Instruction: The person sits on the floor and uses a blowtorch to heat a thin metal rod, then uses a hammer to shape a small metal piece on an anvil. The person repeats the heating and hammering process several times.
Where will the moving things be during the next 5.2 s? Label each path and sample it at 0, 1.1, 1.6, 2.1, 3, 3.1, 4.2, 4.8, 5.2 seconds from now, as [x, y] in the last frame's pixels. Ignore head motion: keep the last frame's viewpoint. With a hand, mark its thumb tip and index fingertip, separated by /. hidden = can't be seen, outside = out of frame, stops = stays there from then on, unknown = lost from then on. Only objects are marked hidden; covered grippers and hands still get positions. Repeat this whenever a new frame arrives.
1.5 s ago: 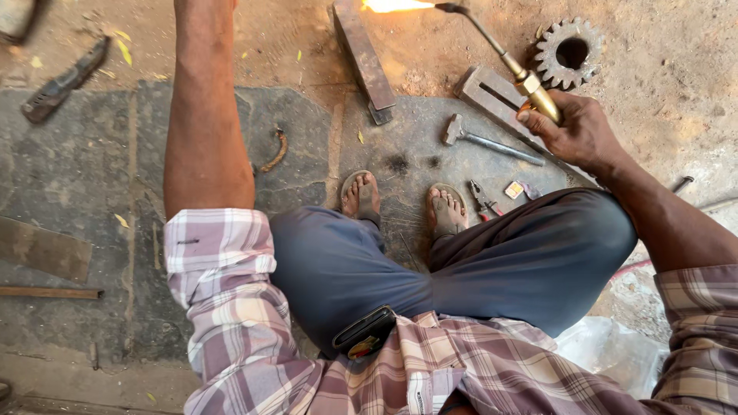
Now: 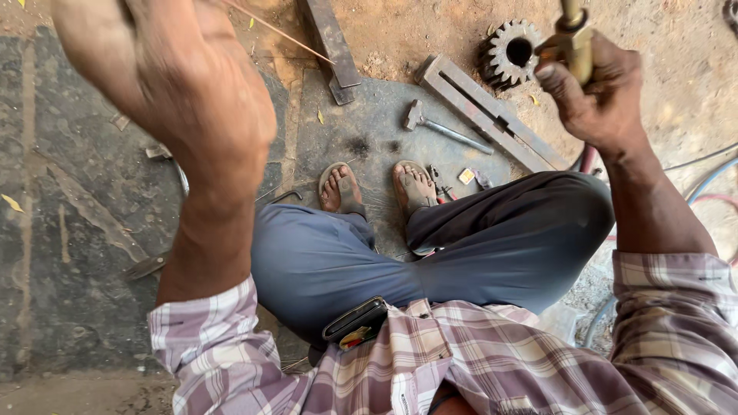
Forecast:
brass gas blowtorch: [573, 38] [473, 65] [468, 89] [483, 88] [546, 57] [559, 52] [536, 62] stops
thin copper-colored rod: hidden [547, 84] [541, 104] [551, 115] [249, 58] [172, 73] [207, 87] [202, 92] [209, 95]
right hand: [539, 73]/[540, 73] [503, 90]/[476, 45] [483, 108]/[449, 67] [492, 115]/[464, 65] [531, 95]/[518, 92] [531, 87]/[521, 79] [515, 103]/[522, 107] [515, 101]/[515, 94] [517, 101]/[522, 97]

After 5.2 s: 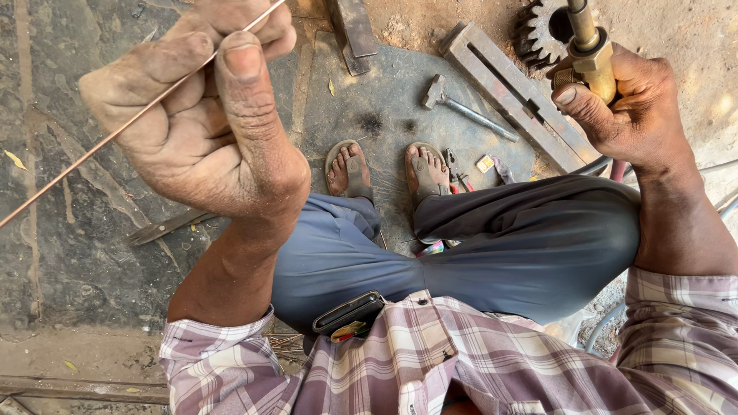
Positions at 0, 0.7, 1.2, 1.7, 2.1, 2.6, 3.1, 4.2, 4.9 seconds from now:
thin copper-colored rod: [156, 101] [150, 104] [139, 112] [125, 117] [126, 114] [126, 120] [126, 117] [119, 110] [119, 112]
left hand: [241, 58]/[181, 45] [238, 57]/[175, 46] [235, 50]/[174, 46] [238, 70]/[183, 36] [238, 74]/[176, 44] [238, 67]/[172, 46] [248, 53]/[176, 32] [242, 47]/[177, 24] [245, 44]/[185, 26]
right hand: [561, 100]/[566, 94] [560, 100]/[570, 103] [557, 102]/[563, 99] [557, 96]/[562, 88] [556, 99]/[561, 88] [554, 96]/[561, 86] [559, 94]/[565, 83] [552, 89]/[559, 78] [556, 90]/[563, 75]

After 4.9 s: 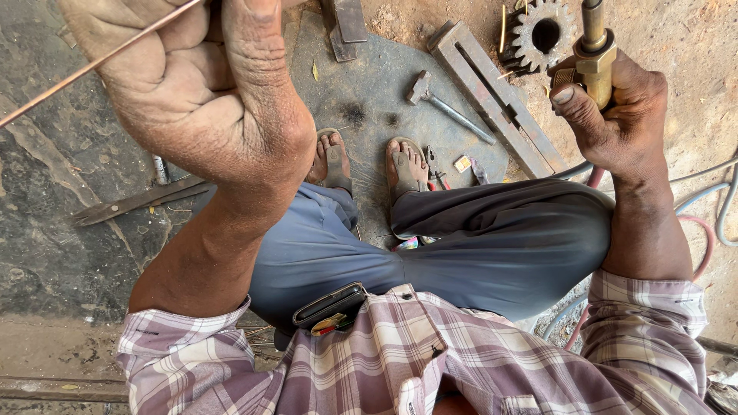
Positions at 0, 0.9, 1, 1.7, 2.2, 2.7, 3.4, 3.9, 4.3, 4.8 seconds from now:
thin copper-colored rod: [99, 61] [90, 59] [89, 60] [79, 58] [73, 63] [76, 64] [67, 67] [62, 69] [54, 70] [53, 72]
left hand: [257, 2]/outside outside outside outside outside outside outside outside outside outside
right hand: [555, 96]/[561, 82] [552, 94]/[559, 85] [553, 95]/[560, 85] [550, 93]/[557, 82] [546, 94]/[553, 87] [548, 94]/[555, 85] [549, 93]/[560, 70] [548, 91]/[560, 69] [548, 91]/[560, 64] [548, 91]/[562, 62]

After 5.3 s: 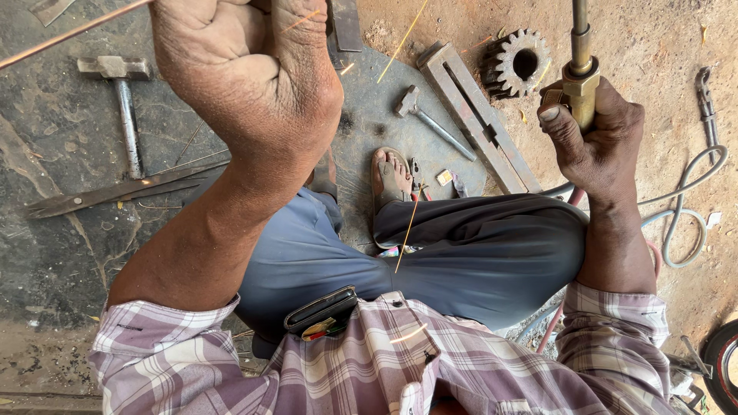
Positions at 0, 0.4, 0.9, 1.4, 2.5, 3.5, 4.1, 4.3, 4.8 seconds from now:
thin copper-colored rod: [74, 32] [69, 32] [60, 31] [58, 31] [43, 31] [18, 35] [11, 33] [13, 33] [17, 34]
left hand: outside outside outside outside outside outside/[307, 23] outside/[301, 36] outside/[290, 28] outside/[293, 39]
right hand: [543, 109]/[556, 84] [542, 109]/[556, 86] [539, 110]/[553, 87] [539, 107]/[553, 90] [539, 110]/[553, 88] [543, 108]/[554, 92] [542, 105]/[550, 100] [538, 107]/[548, 97] [545, 108]/[555, 93]

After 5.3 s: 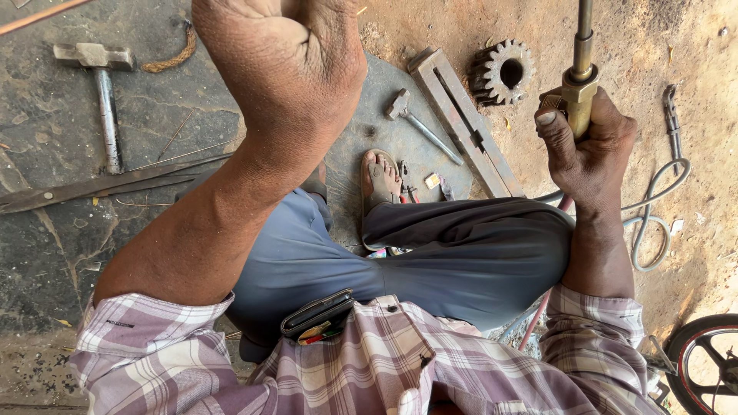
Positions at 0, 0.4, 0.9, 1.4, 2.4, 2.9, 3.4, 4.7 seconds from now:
brass gas blowtorch: [580, 89] [580, 90] [577, 91] [578, 90] [575, 89] [647, 129] [682, 246] [620, 185]
thin copper-colored rod: [43, 15] [51, 14] [52, 16] [53, 15] [61, 21] hidden hidden outside
left hand: outside/[318, 22] outside/[329, 21] outside/[336, 16] outside/[333, 22] outside/[318, 22] unknown
right hand: [541, 113]/[548, 105] [541, 113]/[548, 106] [540, 115]/[549, 104] [539, 114]/[547, 107] [539, 114]/[544, 110] [594, 144]/[590, 136] [645, 275]/[642, 250] [565, 210]/[577, 197]

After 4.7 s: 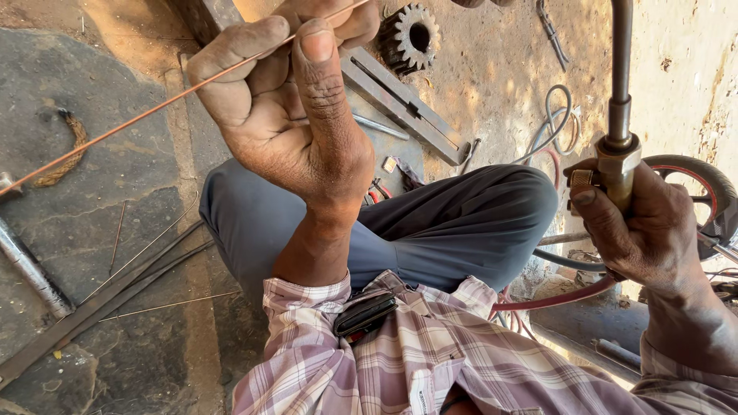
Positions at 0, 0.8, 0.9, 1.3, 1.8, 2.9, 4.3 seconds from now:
thin copper-colored rod: [190, 90] [182, 102] [180, 103] [178, 104] [172, 109] [157, 110] [150, 109]

